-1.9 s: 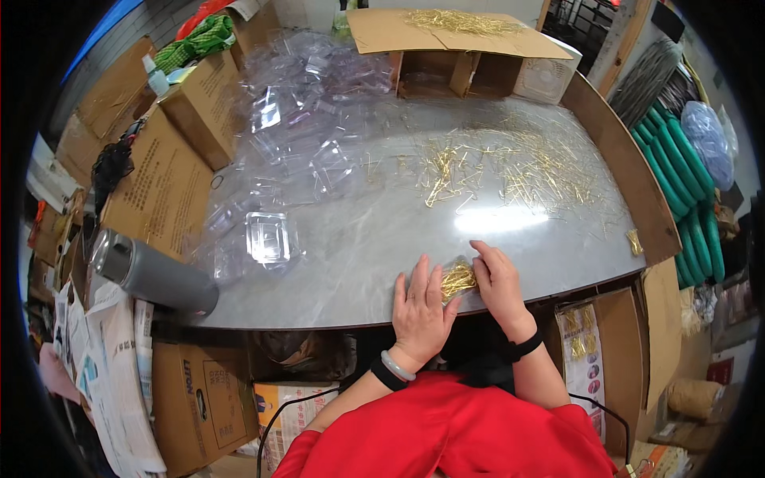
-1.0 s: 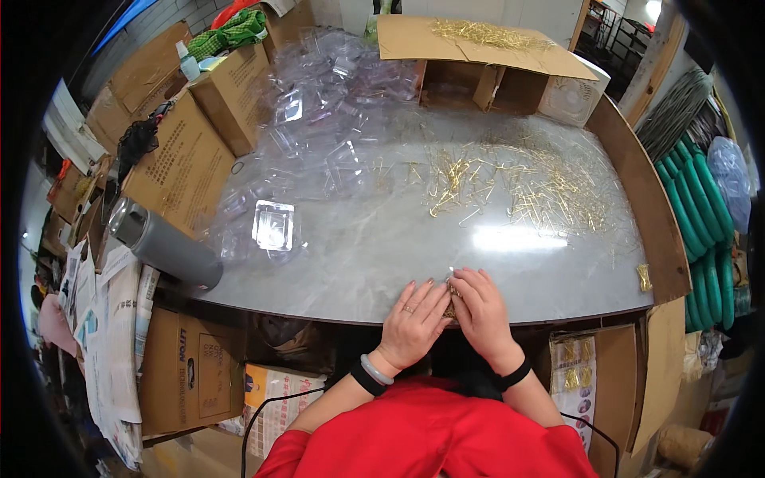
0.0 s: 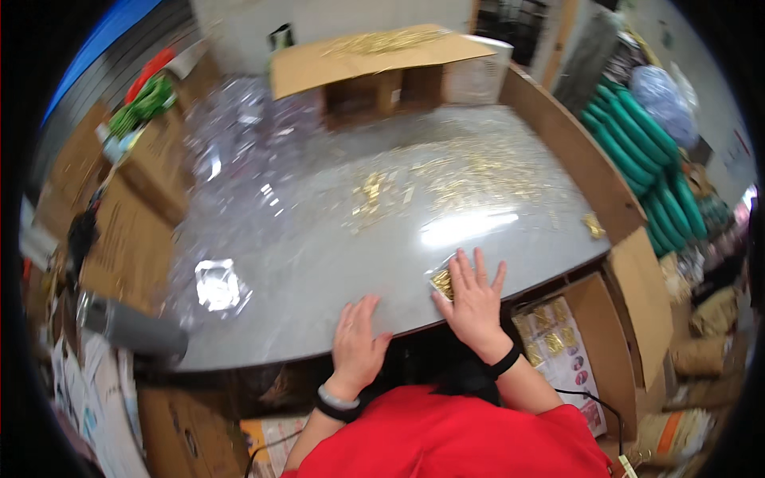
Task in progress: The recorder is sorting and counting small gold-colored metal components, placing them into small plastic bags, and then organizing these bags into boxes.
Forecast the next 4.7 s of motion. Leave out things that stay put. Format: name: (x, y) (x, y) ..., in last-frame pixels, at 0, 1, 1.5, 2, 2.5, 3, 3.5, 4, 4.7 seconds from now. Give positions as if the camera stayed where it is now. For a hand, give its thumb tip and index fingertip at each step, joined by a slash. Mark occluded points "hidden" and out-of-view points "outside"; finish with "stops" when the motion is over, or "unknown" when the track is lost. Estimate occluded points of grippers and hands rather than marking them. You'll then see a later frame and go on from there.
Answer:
clear plastic pack of gold hooks: (445, 282) (574, 236) stops
bunch of gold metal hooks: (373, 194) (373, 194) (387, 202) (428, 248) (413, 251) (400, 268) (364, 286) (368, 292) (397, 303)
left hand: (389, 334)/(370, 298) (390, 330)/(373, 301) (399, 330)/(388, 308) (395, 329)/(384, 307) (390, 330)/(381, 307) (388, 331)/(369, 299) (384, 329)/(354, 287) (383, 328)/(344, 286) (397, 321)/(384, 282)
right hand: (438, 291)/(456, 259) (493, 200)/(510, 176) (376, 242)/(379, 208) (407, 287)/(418, 251) (401, 290)/(398, 262) (415, 298)/(401, 290) (390, 305)/(379, 278) (402, 305)/(391, 286) (402, 321)/(401, 264)

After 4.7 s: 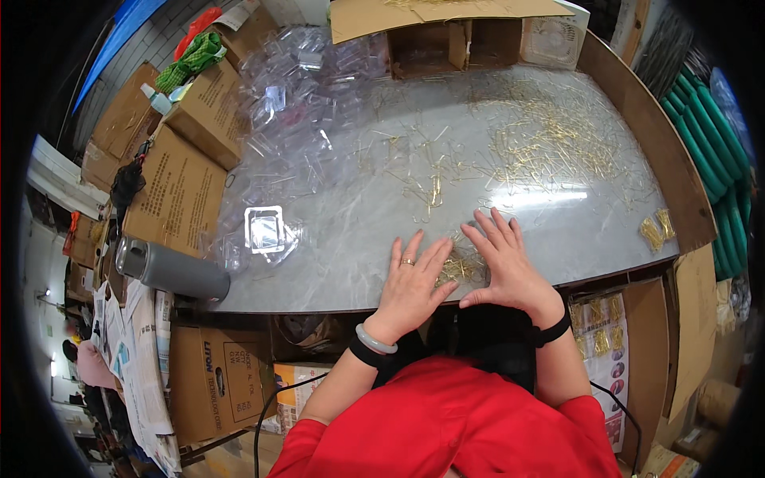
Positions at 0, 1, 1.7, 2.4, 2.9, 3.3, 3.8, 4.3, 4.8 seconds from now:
bunch of gold metal hooks: (458, 266) (451, 262) (428, 264) (445, 261) (448, 258) stops
left hand: (454, 286)/(447, 241) (446, 284)/(445, 246) (407, 271)/(402, 245) (434, 278)/(431, 244) (437, 287)/(429, 238) (456, 284)/(447, 237) (457, 287)/(444, 239) (458, 276)/(440, 232) (452, 266)/(436, 224)
right hand: (459, 287)/(469, 225) (452, 288)/(451, 238) (450, 289)/(440, 251) (453, 281)/(446, 250) (478, 266)/(484, 233) (469, 281)/(468, 220) (492, 241)/(488, 227) (486, 233)/(481, 222) (482, 220)/(476, 211)

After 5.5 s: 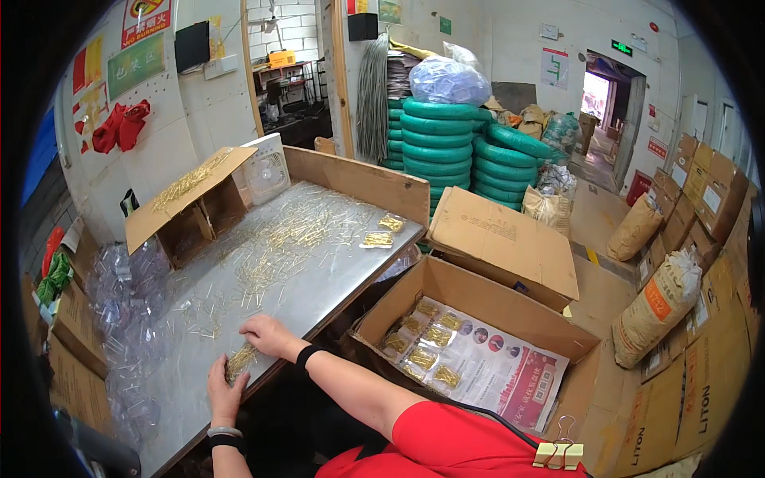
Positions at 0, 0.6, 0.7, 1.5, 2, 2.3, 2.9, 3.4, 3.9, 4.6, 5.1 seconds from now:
bunch of gold metal hooks: (240, 358) (238, 359) (241, 357) (254, 350) (250, 359) (249, 360) (247, 365) (252, 367) (241, 375) stops
left hand: (244, 376)/(222, 354) (244, 377)/(222, 356) (246, 376)/(223, 355) (257, 369)/(234, 350) (256, 373)/(232, 354) (256, 376)/(232, 355) (258, 381)/(231, 358) (262, 382)/(239, 354) (251, 385)/(223, 355) (249, 389)/(224, 365) (246, 388)/(227, 364)
right hand: (246, 335)/(242, 331) (248, 336)/(240, 334) (250, 335)/(241, 333) (266, 328)/(254, 326) (265, 362)/(247, 344) (265, 353)/(249, 342) (264, 374)/(237, 350) (264, 376)/(243, 346) (255, 380)/(235, 362) (246, 374)/(231, 357) (249, 378)/(231, 356)

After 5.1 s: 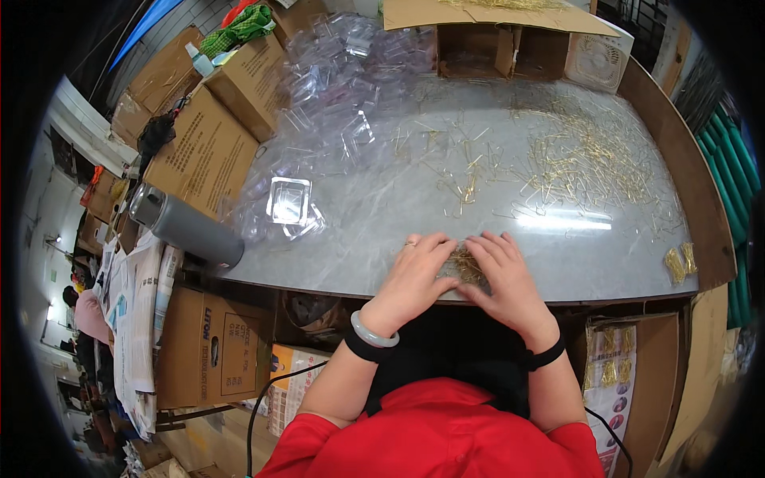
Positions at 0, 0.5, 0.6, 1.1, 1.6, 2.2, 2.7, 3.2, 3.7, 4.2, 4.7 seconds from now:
bunch of gold metal hooks: (464, 263) (466, 270) (471, 269) (465, 269) (478, 264) (470, 263) (464, 267) (476, 256) (465, 255) (457, 257) (447, 259)
left hand: (452, 282)/(454, 241) (454, 277)/(449, 260) (456, 277)/(454, 257) (466, 291)/(462, 247) (470, 288)/(466, 246) (467, 283)/(463, 239) (463, 280)/(465, 244) (462, 279)/(468, 245) (457, 277)/(452, 223) (449, 270)/(447, 218) (434, 283)/(439, 229)
right hand: (467, 279)/(471, 242) (469, 295)/(475, 248) (477, 292)/(478, 251) (476, 269)/(474, 235) (486, 281)/(491, 246) (481, 278)/(474, 232) (473, 288)/(475, 249) (496, 268)/(496, 243) (481, 272)/(479, 218) (463, 278)/(461, 242) (450, 281)/(457, 238)

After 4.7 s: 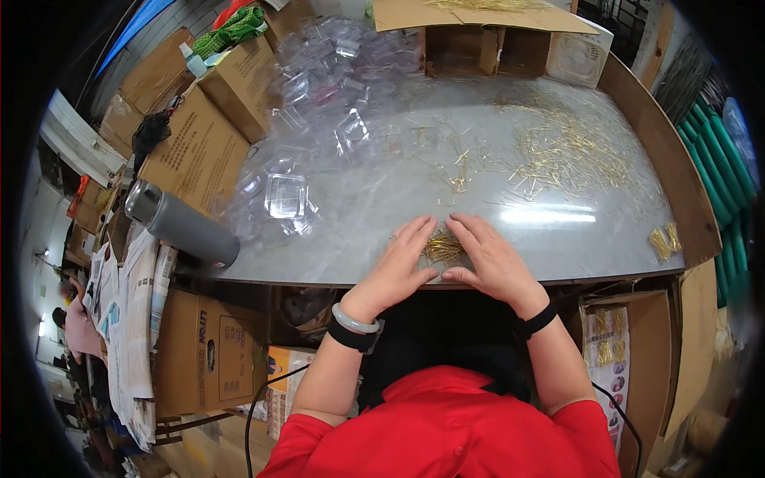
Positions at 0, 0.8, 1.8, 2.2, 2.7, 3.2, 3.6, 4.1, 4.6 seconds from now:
bunch of gold metal hooks: (442, 246) (446, 243) (444, 251) (462, 248) (464, 248) (465, 250) (462, 250) (460, 247) (445, 253)
left hand: (430, 271)/(433, 218) (433, 260)/(430, 230) (434, 273)/(433, 225) (454, 266)/(453, 228) (454, 262)/(456, 227) (455, 265)/(457, 232) (455, 266)/(450, 228) (453, 264)/(451, 227) (438, 270)/(438, 210)
right hand: (447, 266)/(451, 225) (453, 262)/(451, 226) (457, 261)/(451, 235) (479, 236)/(479, 213) (476, 262)/(477, 228) (487, 263)/(488, 241) (480, 258)/(483, 242) (473, 253)/(477, 241) (451, 271)/(449, 238)

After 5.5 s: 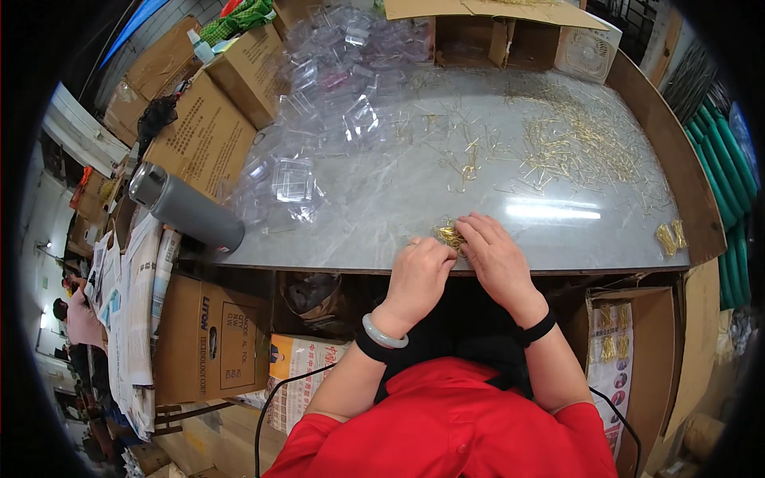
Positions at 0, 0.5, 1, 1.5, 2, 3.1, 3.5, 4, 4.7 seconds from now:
bunch of gold metal hooks: (451, 235) (462, 238) (463, 217) (469, 223) (466, 217) (457, 239) (432, 300) (452, 233) (465, 234)
clear plastic clamshell box: (293, 179) (293, 179) (293, 179) (293, 179) (305, 180) (449, 299) (434, 305) (451, 234) (470, 236)
left hand: (449, 262)/(449, 256) (454, 249)/(453, 218) outside (411, 355)/(414, 339) (312, 176)/(297, 177) (433, 284)/(446, 275) (415, 282)/(440, 280) (444, 210)/(449, 207) (468, 256)/(454, 207)
right hand: (464, 247)/(461, 223) (464, 255)/(461, 225) (471, 242)/(471, 215) (477, 246)/(476, 222) (475, 239)/(473, 216) (480, 253)/(467, 231) (468, 302)/(443, 285) (471, 243)/(459, 227) (492, 256)/(496, 229)

